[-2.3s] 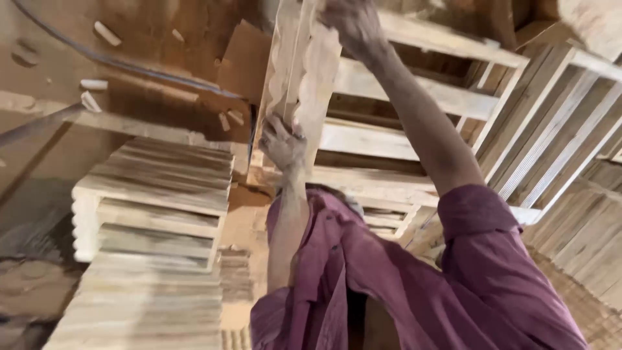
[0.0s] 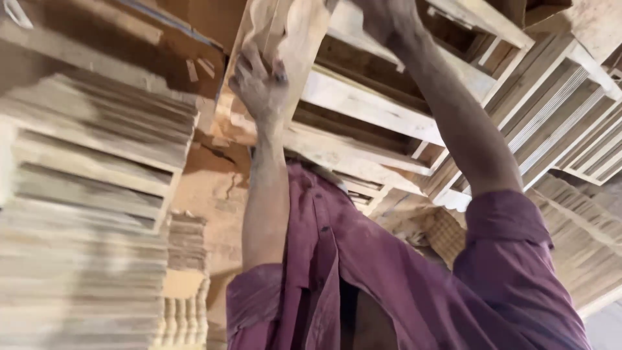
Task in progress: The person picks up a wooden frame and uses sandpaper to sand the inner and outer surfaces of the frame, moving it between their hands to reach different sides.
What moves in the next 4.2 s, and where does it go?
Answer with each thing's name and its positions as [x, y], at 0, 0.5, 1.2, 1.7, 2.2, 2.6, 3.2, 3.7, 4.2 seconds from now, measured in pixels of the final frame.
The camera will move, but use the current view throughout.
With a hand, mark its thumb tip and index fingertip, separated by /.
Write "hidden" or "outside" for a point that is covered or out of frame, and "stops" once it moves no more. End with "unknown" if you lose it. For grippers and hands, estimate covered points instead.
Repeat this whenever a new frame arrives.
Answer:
left hand: [276, 53]/[246, 38] [280, 51]/[252, 35] [271, 45]/[243, 30] [261, 94]/[244, 80] [276, 96]/[268, 89] [268, 92]/[269, 87] [268, 87]/[273, 88] [265, 88]/[273, 88] [262, 88]/[270, 91]

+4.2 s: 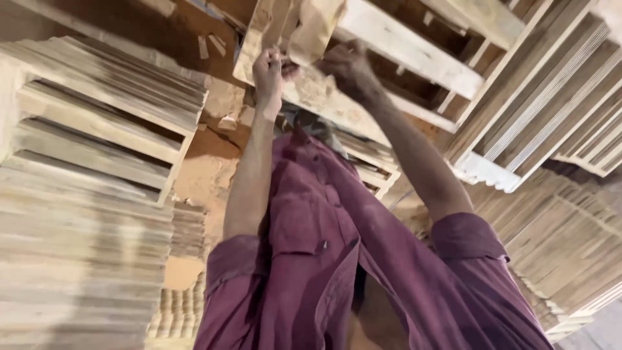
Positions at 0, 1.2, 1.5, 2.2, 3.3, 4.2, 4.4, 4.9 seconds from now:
small dark piece of sandpaper: hidden hidden hidden [416, 32] [375, 15] hidden hidden hidden
left hand: [277, 49]/[284, 53] [277, 90]/[272, 84] [253, 97]/[250, 99] [247, 86]/[244, 85] [233, 86]/[231, 85] [245, 72]/[243, 72] [243, 73]/[240, 72] [273, 60]/[267, 61]
right hand: [331, 62]/[319, 61] [425, 57]/[425, 41] unknown

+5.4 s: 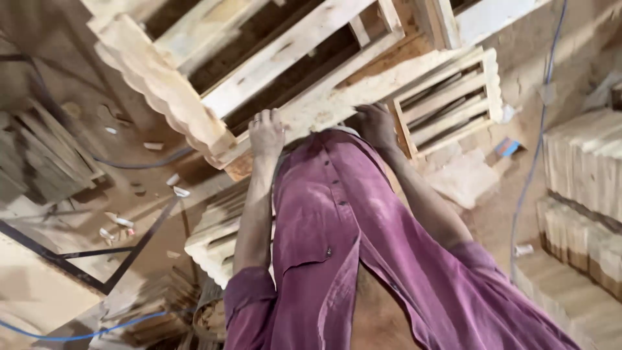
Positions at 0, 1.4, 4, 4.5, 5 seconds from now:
slatted wooden frame with scalloped edges: [248, 39] hidden hidden hidden [167, 94]
small dark piece of sandpaper: hidden [391, 80] [370, 217] [364, 224] [423, 151]
right hand: [359, 113]/[356, 107] [392, 81]/[391, 73] [362, 230]/[362, 244] [359, 231]/[346, 260] [425, 166]/[419, 149]

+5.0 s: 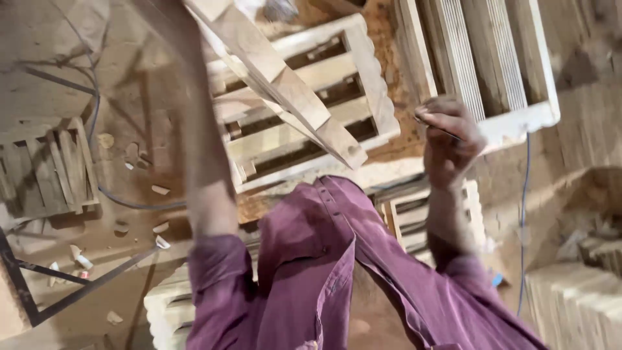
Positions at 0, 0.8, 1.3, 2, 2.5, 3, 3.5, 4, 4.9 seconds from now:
slatted wooden frame with scalloped edges: [267, 78] [273, 46] [280, 69] [264, 47] [267, 43] [269, 34] [261, 57] [277, 72] [283, 71]
small dark piece of sandpaper: [424, 118] [422, 109] [402, 70] outside outside outside [329, 63] [334, 140] [313, 147]
left hand: [193, 31]/outside outside [237, 51]/[250, 39] [282, 109]/[297, 113] [292, 107]/[300, 117] [292, 101]/[302, 113] [245, 53]/[273, 70] [218, 30]/[252, 34] [209, 39]/[246, 33]
right hand: [424, 128]/[421, 117] [429, 123]/[430, 99] [349, 95]/[355, 62] outside outside outside [364, 72]/[359, 68] [328, 139]/[325, 133] [322, 148]/[314, 135]

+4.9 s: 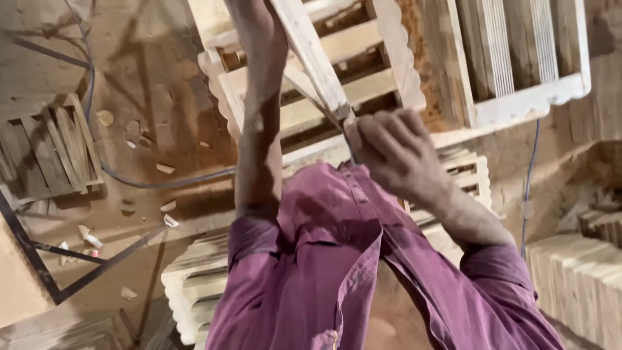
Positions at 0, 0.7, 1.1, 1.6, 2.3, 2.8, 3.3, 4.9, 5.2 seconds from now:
slatted wooden frame with scalloped edges: [301, 44] [283, 42] [192, 70] [294, 51] [543, 66] [517, 4] stops
small dark piece of sandpaper: [350, 134] [403, 116] [412, 112] hidden hidden [539, 27] [352, 75] [292, 45] [306, 40]
left hand: [228, 8]/outside [202, 22]/[250, 6] [77, 105]/[174, 79] [153, 48]/[261, 62] [329, 132]/[327, 137] [309, 154]/[308, 156] [274, 115]/[266, 109] [269, 88]/[253, 67] [271, 86]/[254, 65]
right hand: [358, 134]/[351, 121] [405, 118]/[405, 107] [419, 119]/[417, 102] [401, 68]/[389, 54] [564, 69]/[562, 65] [527, 41]/[518, 41] [358, 77]/[356, 73] [298, 39]/[290, 42] [303, 29]/[306, 31]

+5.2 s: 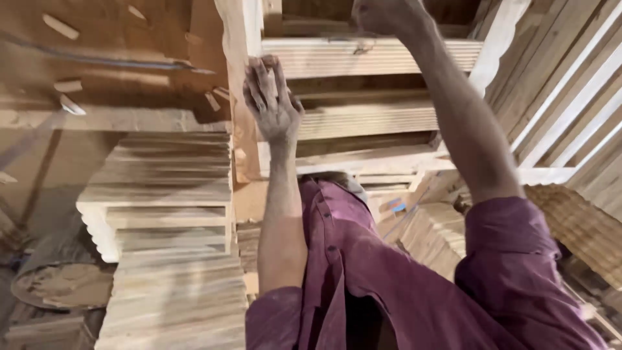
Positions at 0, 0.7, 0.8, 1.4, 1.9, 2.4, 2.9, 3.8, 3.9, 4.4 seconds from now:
small dark piece of sandpaper: [360, 27] [345, 33] [336, 32] [383, 68] [452, 66] [447, 98] [394, 131] [360, 28] [362, 25] hidden
left hand: [286, 91]/[274, 59] [285, 90]/[273, 57] [285, 89]/[272, 57] [295, 49]/[272, 23] [297, 113]/[293, 103] [314, 83]/[305, 69] [290, 83]/[278, 51] [294, 93]/[275, 75] [295, 93]/[276, 75] [303, 101]/[283, 79]
right hand: [363, 6]/[366, 12] [337, 24]/[341, 29] [329, 25]/[332, 28] [399, 52]/[378, 55] [439, 74]/[435, 72] [432, 104]/[429, 100] [400, 134]/[396, 132] [362, 38]/[362, 21] [369, 39]/[364, 23] [410, 34]/[394, 27]

